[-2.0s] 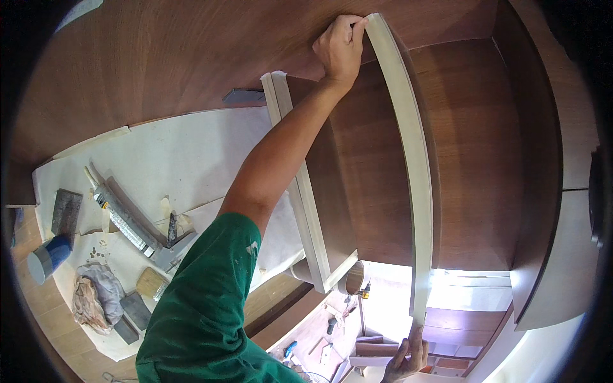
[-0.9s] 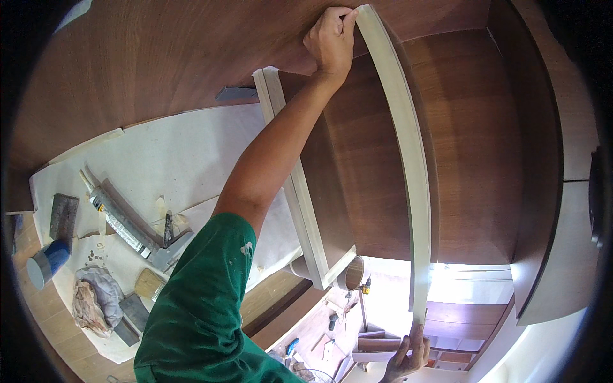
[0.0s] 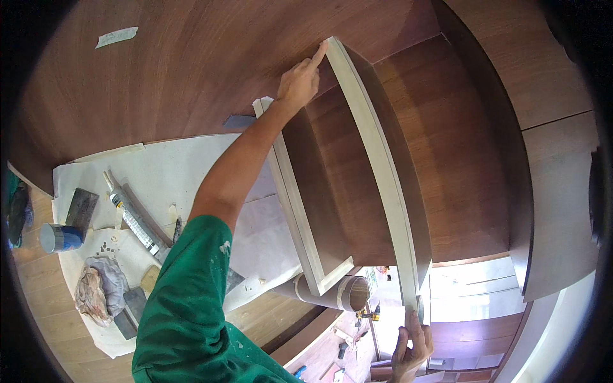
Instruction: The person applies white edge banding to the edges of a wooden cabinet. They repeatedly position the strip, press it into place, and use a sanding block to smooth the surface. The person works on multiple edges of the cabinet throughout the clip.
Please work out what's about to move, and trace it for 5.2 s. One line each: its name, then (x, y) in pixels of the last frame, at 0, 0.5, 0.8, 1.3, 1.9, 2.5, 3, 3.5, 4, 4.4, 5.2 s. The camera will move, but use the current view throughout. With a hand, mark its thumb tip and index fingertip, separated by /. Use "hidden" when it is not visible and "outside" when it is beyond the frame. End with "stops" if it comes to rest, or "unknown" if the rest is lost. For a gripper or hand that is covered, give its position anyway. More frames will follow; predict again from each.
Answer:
cream masking tape strip: (384, 170) (387, 170) (384, 168) (386, 168) (384, 171) (384, 169) (384, 172) (384, 172) (385, 174) (385, 175) (385, 194)
left hand: (317, 70)/(325, 43) (337, 107)/(343, 111) (368, 138)/(371, 141) (372, 139)/(365, 140) (370, 139)/(363, 145) (369, 141)/(371, 144) (368, 142)/(370, 143) (369, 142)/(371, 143) (370, 141)/(372, 143) (371, 141)/(370, 147) (349, 87)/(332, 42)
right hand: (405, 327)/(412, 313) (408, 327)/(411, 312) (407, 329)/(412, 315) (398, 327)/(408, 313) (395, 329)/(404, 315) (396, 330)/(404, 316) (395, 330)/(403, 316) (395, 331)/(404, 316) (396, 330)/(404, 316) (396, 331)/(405, 317) (391, 337)/(404, 322)

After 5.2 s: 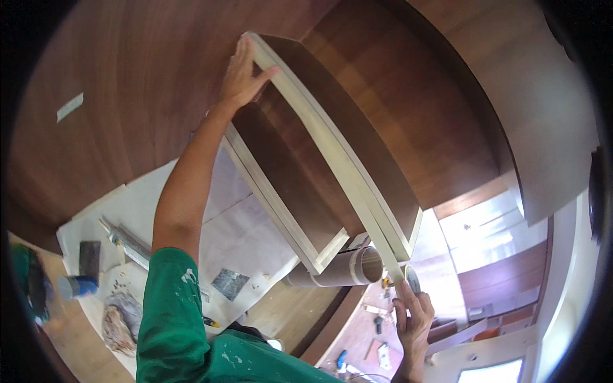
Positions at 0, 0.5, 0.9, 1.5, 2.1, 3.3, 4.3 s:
cream masking tape strip: (335, 155) (350, 176) (375, 211) (372, 215) (388, 243) (381, 225) (375, 187)
masking tape roll: (409, 282) (417, 278) (424, 279) (413, 278) (413, 276) (413, 275) (424, 297)
left hand: (278, 70)/(250, 38) (321, 153)/(307, 103) (342, 177)/(358, 150) (347, 175)/(359, 153) (346, 174)/(357, 150) (353, 183)/(358, 153) (361, 169)/(354, 139)
right hand: (397, 300)/(404, 281) (402, 290)/(418, 265) (407, 281)/(413, 274) (405, 276)/(410, 269) (406, 278)/(410, 270) (407, 279)/(413, 271) (425, 302)/(429, 298)

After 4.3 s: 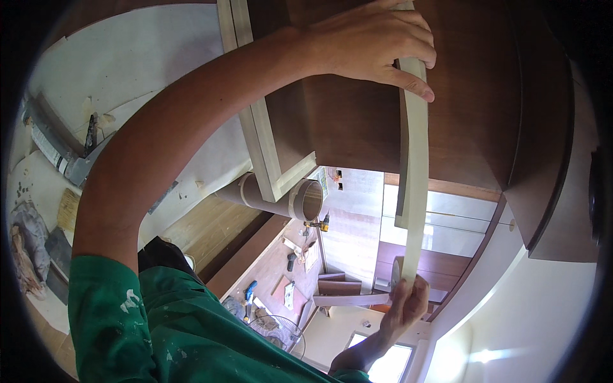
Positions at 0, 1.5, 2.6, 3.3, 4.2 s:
cream masking tape strip: (417, 129) (444, 106) (421, 68) (409, 51) (406, 52)
masking tape roll: (400, 275) (404, 290) (395, 295) (388, 289) (383, 285)
left hand: (428, 101)/(428, 63) (445, 155)/(445, 160) outside outside outside
right hand: (402, 282)/(404, 277) (414, 297)/(413, 298) (404, 299)/(404, 294) (400, 287)/(396, 291) (395, 283)/(392, 287)

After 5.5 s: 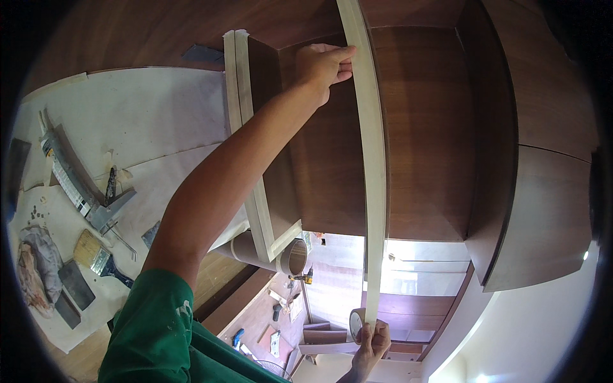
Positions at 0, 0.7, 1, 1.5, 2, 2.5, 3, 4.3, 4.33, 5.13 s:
cream masking tape strip: (374, 158) (372, 146) (372, 145) (372, 156) (370, 163) (372, 162) (373, 162) (374, 167) stops
masking tape roll: (360, 326) (361, 324) (360, 321) (360, 312) (360, 317) stops
left hand: (358, 48)/(347, 53) (349, 48)/(323, 7) (352, 47)/(347, 1) (351, 84)/(334, 55) (357, 109)/(357, 116) (361, 113)/(358, 120) (366, 114)/(358, 117) (365, 116)/(356, 122) (365, 117)/(356, 123) (364, 118)/(351, 117)
right hand: (369, 324)/(367, 325) (369, 320)/(368, 319) (368, 320)/(366, 316) (365, 311)/(363, 313) (366, 317)/(364, 317) (369, 320)/(367, 320) (368, 318)/(366, 317) stops

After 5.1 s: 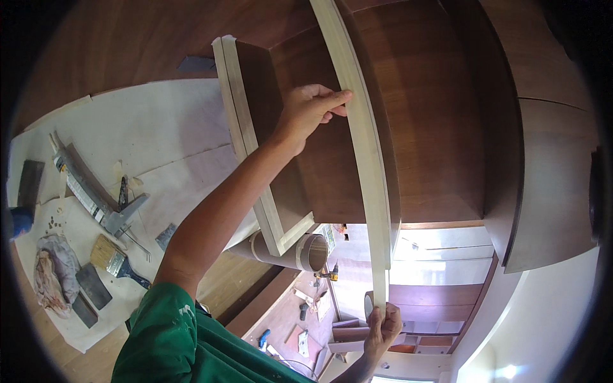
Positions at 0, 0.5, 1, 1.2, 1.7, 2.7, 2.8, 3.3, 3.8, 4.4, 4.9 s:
cream masking tape strip: (367, 148) (363, 147) (362, 153) (366, 161) stops
masking tape roll: (372, 307) (374, 310) (370, 304) (372, 307) (373, 306) (370, 291) (371, 291) (373, 301) stops
left hand: (351, 97)/(341, 99) (351, 75)/(341, 18) (344, 115)/(335, 86) (341, 106)/(334, 85) (340, 84)/(340, 64) (360, 169)/(360, 170) (361, 169)/(361, 170) (366, 169)/(365, 173) (365, 168)/(363, 174) (364, 168)/(364, 172) (363, 170)/(358, 179)
right hand: (378, 308)/(378, 308) (371, 301)/(371, 300) (370, 299)/(370, 298) (372, 308)/(372, 307) (373, 306)/(374, 303) (374, 288)/(373, 284) (375, 289)/(374, 286) (379, 302)/(379, 299) stops

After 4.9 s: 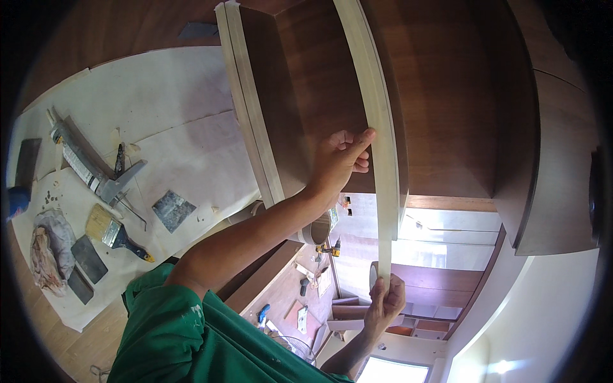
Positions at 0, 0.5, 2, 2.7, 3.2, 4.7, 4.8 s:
cream masking tape strip: (377, 123) (377, 129) (376, 167) (386, 170) (386, 176) (383, 171) (383, 171)
masking tape roll: (376, 278) (380, 280) (380, 265) stops
left hand: (372, 133)/(366, 144) (371, 129)/(378, 76) (371, 115)/(376, 66) (373, 113)/(379, 61) (372, 113)/(378, 61) unknown
right hand: (382, 279)/(382, 275) (382, 283)/(383, 281) (379, 265)/(379, 260) stops

